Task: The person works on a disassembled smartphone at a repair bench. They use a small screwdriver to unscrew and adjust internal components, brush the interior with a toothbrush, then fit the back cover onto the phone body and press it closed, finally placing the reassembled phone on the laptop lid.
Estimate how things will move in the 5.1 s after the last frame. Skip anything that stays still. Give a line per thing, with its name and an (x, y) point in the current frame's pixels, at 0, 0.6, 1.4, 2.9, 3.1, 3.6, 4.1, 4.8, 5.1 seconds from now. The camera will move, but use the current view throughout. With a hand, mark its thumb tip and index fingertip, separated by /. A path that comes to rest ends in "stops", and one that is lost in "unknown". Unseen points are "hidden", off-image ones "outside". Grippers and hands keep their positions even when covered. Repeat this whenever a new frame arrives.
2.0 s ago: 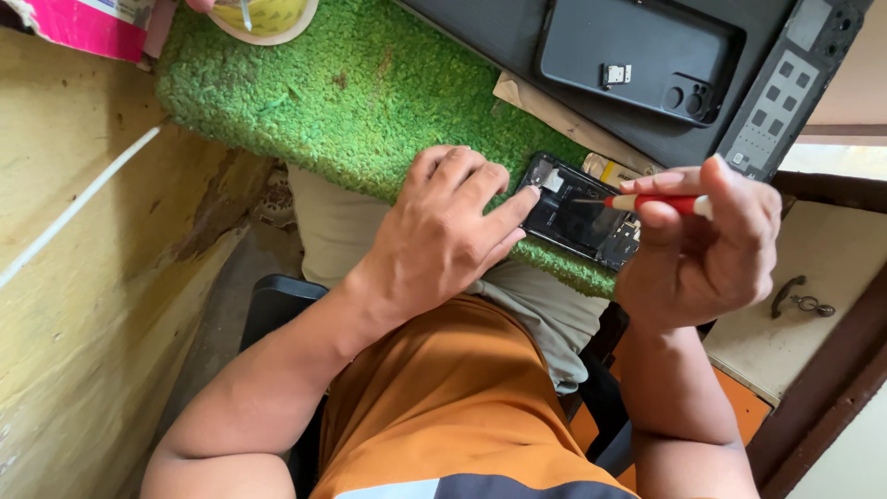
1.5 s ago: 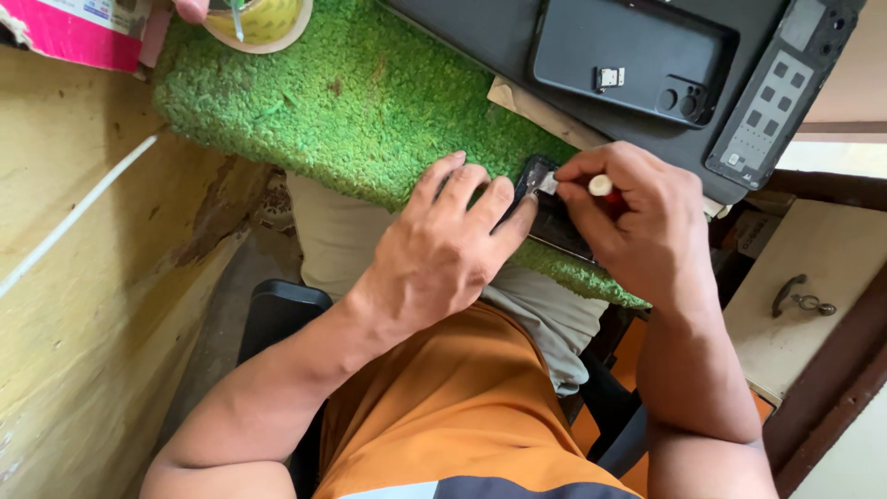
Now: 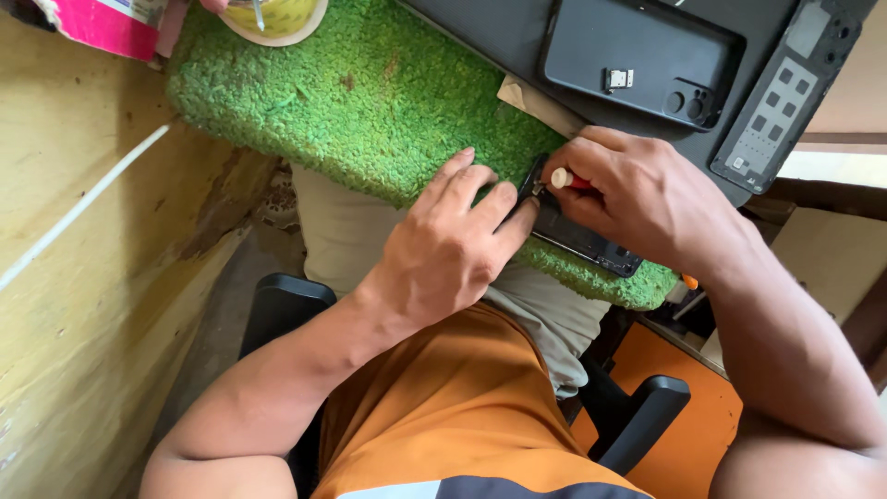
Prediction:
small red and white screwdriver: (570, 180) (575, 181) (654, 189) (658, 130) (578, 212) (554, 239) (689, 198) (607, 216) (607, 215)
left hand: (498, 233)/(528, 199) (503, 231)/(529, 199) (508, 226)/(542, 189) (515, 235)/(511, 188) (507, 235)/(504, 203) (506, 230)/(504, 204) (493, 231)/(513, 207) stops
right hand: (560, 196)/(555, 169) (547, 197)/(557, 180) (622, 185)/(630, 143) (633, 127)/(654, 122) (557, 210)/(562, 190) (540, 222)/(535, 202) (669, 202)/(706, 145) (620, 228)/(651, 217) (620, 226)/(649, 219)

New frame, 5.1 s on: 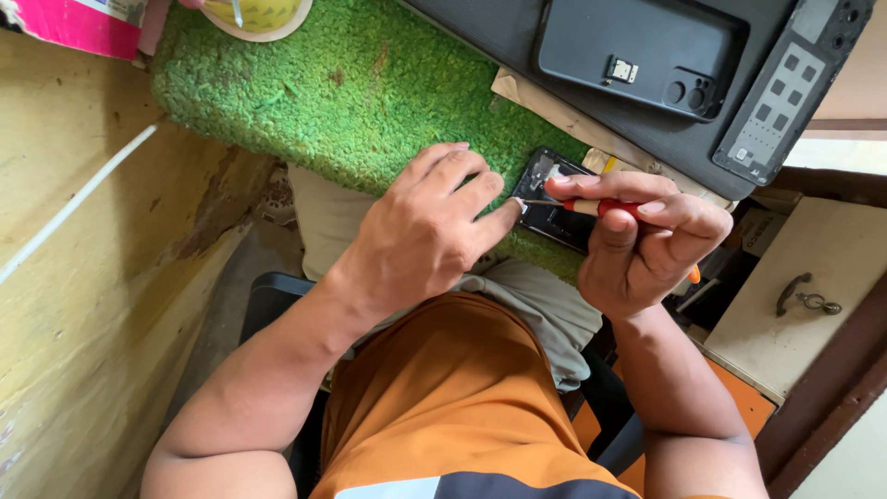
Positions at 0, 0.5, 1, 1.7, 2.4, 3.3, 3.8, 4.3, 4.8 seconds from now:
small red and white screwdriver: (604, 208) (589, 208) (553, 208) (552, 212) (554, 214) outside outside (597, 155) (532, 232)
left hand: (492, 220)/(510, 202) (492, 223)/(510, 200) (507, 221)/(504, 191) (510, 218)/(508, 188) (512, 219)/(514, 181) (496, 216)/(525, 193) (509, 222)/(511, 188) (507, 224)/(508, 190) (504, 217)/(508, 193)
right hand: (617, 218)/(647, 210) (604, 216)/(641, 207) (552, 200)/(557, 184) (550, 209)/(570, 209) (542, 211)/(570, 210) outside (646, 14)/outside (587, 148)/(593, 135) (529, 223)/(525, 207)

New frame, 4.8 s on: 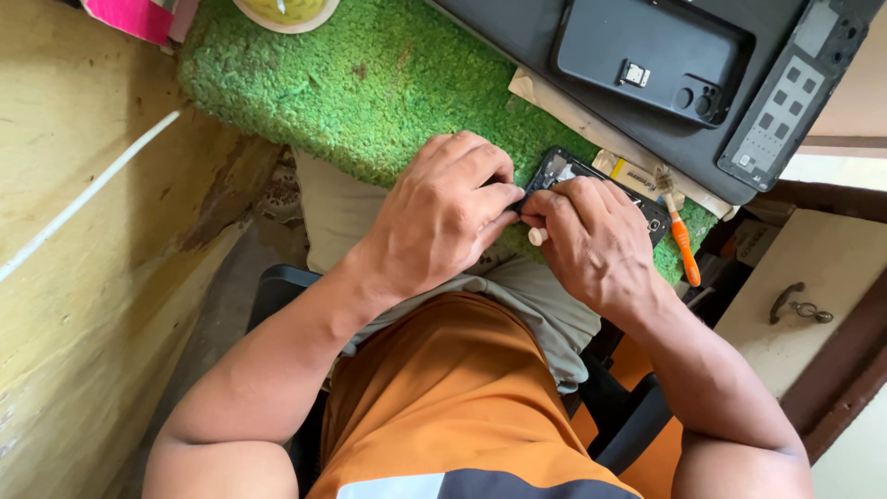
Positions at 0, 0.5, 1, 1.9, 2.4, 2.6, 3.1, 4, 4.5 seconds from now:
small red and white screwdriver: (538, 234) (564, 244) (621, 226) (601, 224) (605, 219) (602, 221) (566, 227) (547, 230) (551, 229)
right hand: (535, 225)/(532, 209) (543, 219)/(544, 208) (638, 231)/(674, 216) (607, 233)/(640, 225) (612, 225)/(645, 217) (607, 227)/(640, 219) (550, 227)/(588, 212) (556, 234)/(566, 224) (535, 242)/(554, 225)

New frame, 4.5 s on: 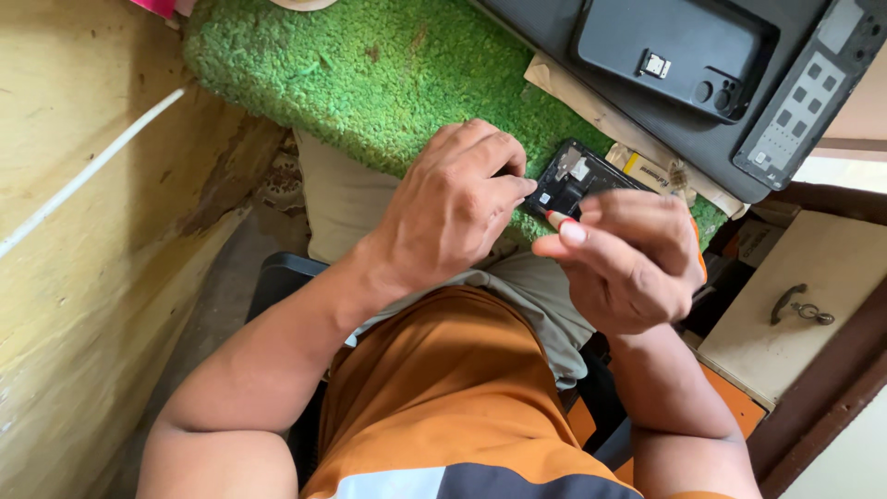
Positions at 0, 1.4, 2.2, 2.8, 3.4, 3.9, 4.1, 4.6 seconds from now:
small red and white screwdriver: (561, 222) (567, 245) (751, 15) (696, 25) (568, 195) (607, 194) (602, 210) (664, 200)
left hand: (521, 196)/(527, 189) (535, 209)/(525, 170) (533, 198)/(525, 191) (530, 203)/(525, 191) (524, 197)/(530, 175) (526, 198)/(531, 180) stops
right hand: (544, 235)/(565, 218) (554, 241)/(560, 244) (738, 20)/outside (701, 37)/(685, 33) (559, 186)/(560, 175) (585, 177)/(580, 170) (569, 188)/(573, 173) (617, 206)/(647, 132)

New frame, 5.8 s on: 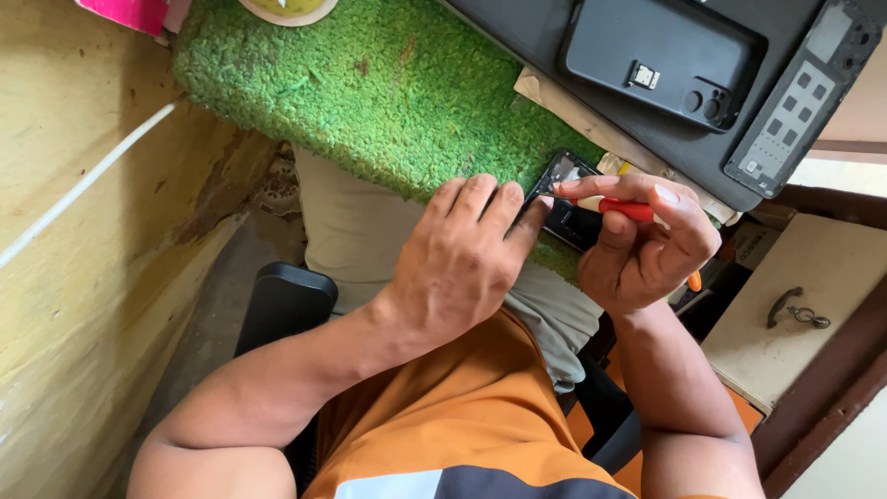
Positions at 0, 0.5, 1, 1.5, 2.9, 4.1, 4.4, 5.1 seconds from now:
small red and white screwdriver: (615, 207) (620, 206) (614, 214) (588, 199) (570, 210) (809, 68) (676, 78) (661, 76)
small silver SIM tray: (644, 76) (644, 76) (644, 76) (644, 76) (644, 76) (644, 76) (644, 76) (649, 58)
right hand: (615, 217)/(658, 194) (620, 219)/(672, 194) (614, 221)/(658, 203) (565, 198)/(613, 170) (554, 213)/(586, 210) (760, 58)/(777, 30) (665, 80)/(658, 78) (632, 85)/(644, 72)

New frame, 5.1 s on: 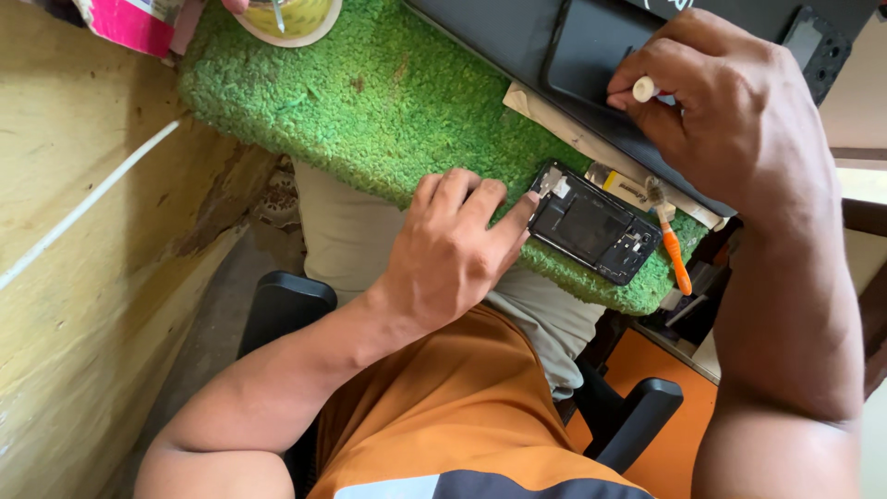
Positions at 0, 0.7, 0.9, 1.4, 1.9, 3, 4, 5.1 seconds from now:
small red and white screwdriver: (646, 90) (664, 74) (661, 150) (556, 202) (588, 213) (632, 159) (612, 176) (556, 183)
right hand: (619, 99)/(630, 86) (638, 74)/(662, 69) (637, 149)/(648, 139) (545, 199)/(552, 180) (578, 198)/(573, 175) (625, 145)/(659, 140) (593, 173)/(627, 148) (556, 200)/(565, 182)

